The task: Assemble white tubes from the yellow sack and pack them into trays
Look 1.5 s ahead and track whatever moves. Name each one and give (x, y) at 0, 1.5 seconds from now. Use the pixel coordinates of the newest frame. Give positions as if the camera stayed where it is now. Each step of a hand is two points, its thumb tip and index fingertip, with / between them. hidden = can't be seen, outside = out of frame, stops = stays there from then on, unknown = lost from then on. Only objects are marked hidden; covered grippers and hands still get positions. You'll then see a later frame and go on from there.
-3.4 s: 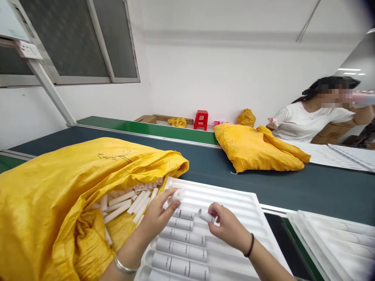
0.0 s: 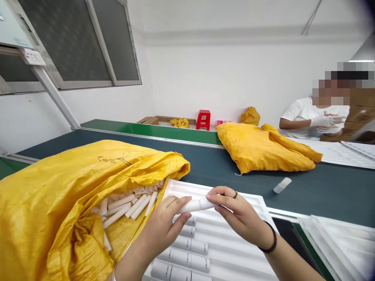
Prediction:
white plastic tube: (189, 206) (268, 181)
white printed cap: (208, 203) (261, 188)
right hand: (217, 207)/(206, 198) (260, 189)/(268, 194)

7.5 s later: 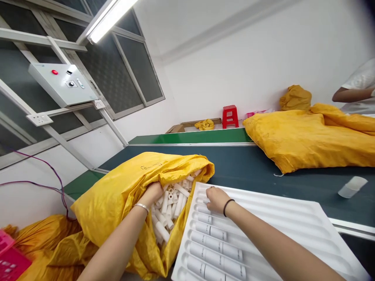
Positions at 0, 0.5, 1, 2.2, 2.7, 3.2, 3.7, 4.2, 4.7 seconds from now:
white plastic tube: hidden hidden (201, 196) (266, 220) outside (331, 184) stops
white printed cap: hidden (223, 196) (228, 202) hidden hidden (323, 192) stops
white printed cap: hidden hidden hidden hidden hidden (203, 205) (203, 205) (225, 194) (220, 204)
left hand: (168, 187)/(166, 183) (173, 187)/(172, 184) (202, 200)/(192, 187) unknown
right hand: (205, 200)/(207, 196) (226, 200)/(221, 195) (231, 207)/(225, 197) (249, 232)/(240, 211) (306, 168)/(309, 170) unknown

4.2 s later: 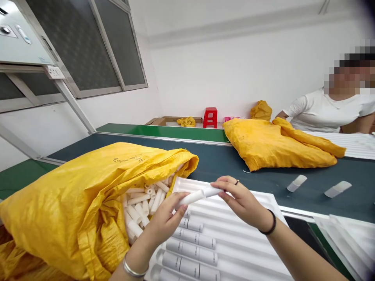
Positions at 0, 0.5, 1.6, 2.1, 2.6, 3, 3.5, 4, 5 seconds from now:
white printed cap: (212, 190) (213, 201) hidden (267, 186) stops
white plastic tube: hidden hidden hidden (162, 188) (164, 197) (167, 200) (255, 171) (300, 185) (300, 185)
white printed cap: hidden hidden (183, 214) (185, 210) (202, 195) (206, 199) (243, 196) (292, 191) (292, 191)
white printed cap: hidden hidden hidden hidden hidden hidden (195, 226) (195, 226) (206, 196)
left hand: (185, 205)/(191, 195) (201, 213)/(202, 201) (157, 190)/(157, 192) (176, 194)/(176, 187) (191, 205)/(192, 194) (197, 207)/(198, 191) (165, 191)/(164, 189) (155, 193)/(153, 189) (188, 207)/(190, 194)
right hand: (222, 193)/(212, 186) (219, 203)/(212, 194) unknown

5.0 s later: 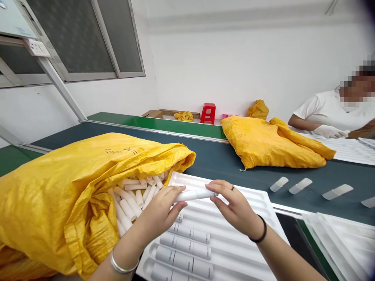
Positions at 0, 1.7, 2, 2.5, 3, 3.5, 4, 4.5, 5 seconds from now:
white plastic tube: (185, 195) hidden (275, 181) stops
white printed cap: (205, 193) hidden (269, 186) stops
white plastic tube: hidden hidden (154, 191) (162, 188) (181, 201) (190, 205) (194, 205) (191, 219) (274, 180)
white printed cap: (175, 216) (175, 216) (175, 216) (183, 202) (203, 198) (208, 201) (210, 203) (205, 218) (267, 186)
left hand: (183, 203)/(186, 189) (136, 200)/(144, 198) (150, 194)/(156, 190) (162, 191)/(156, 185) (183, 207)/(186, 196) (185, 210)/(192, 199) (192, 216)/(195, 194) (189, 195)/(198, 184) (153, 197)/(150, 199)

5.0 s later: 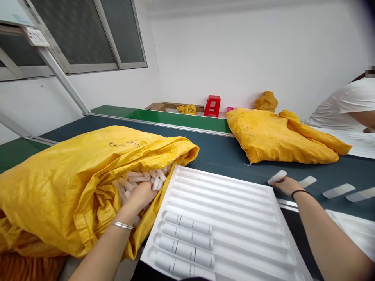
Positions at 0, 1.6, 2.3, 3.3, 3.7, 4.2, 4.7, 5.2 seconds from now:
white plastic tube: (281, 175) (337, 184) stops
white printed cap: (272, 181) (323, 190) stops
white plastic tube: hidden (205, 205) (302, 175) stops
white printed cap: (203, 228) (217, 199) (292, 181) stops
white plastic tube: hidden hidden hidden (182, 189) (193, 203) (207, 202) (280, 173) (287, 174)
white printed cap: (187, 222) (187, 222) (187, 222) (206, 187) (208, 198) (215, 197) (272, 179) (277, 180)
left hand: (155, 189)/(153, 191) (203, 212)/(204, 192) (143, 192)/(149, 188) (177, 188)/(174, 183) (194, 205)/(199, 195) (197, 212)/(196, 182) (143, 179)/(149, 174) (171, 189)/(171, 181)
right hand: (273, 175)/(284, 185) (218, 197)/(211, 189) (258, 185)/(260, 193) (210, 191)/(205, 181) (213, 201)/(206, 191) (216, 195)/(215, 190) (270, 177)/(278, 184) (209, 248)/(204, 243)

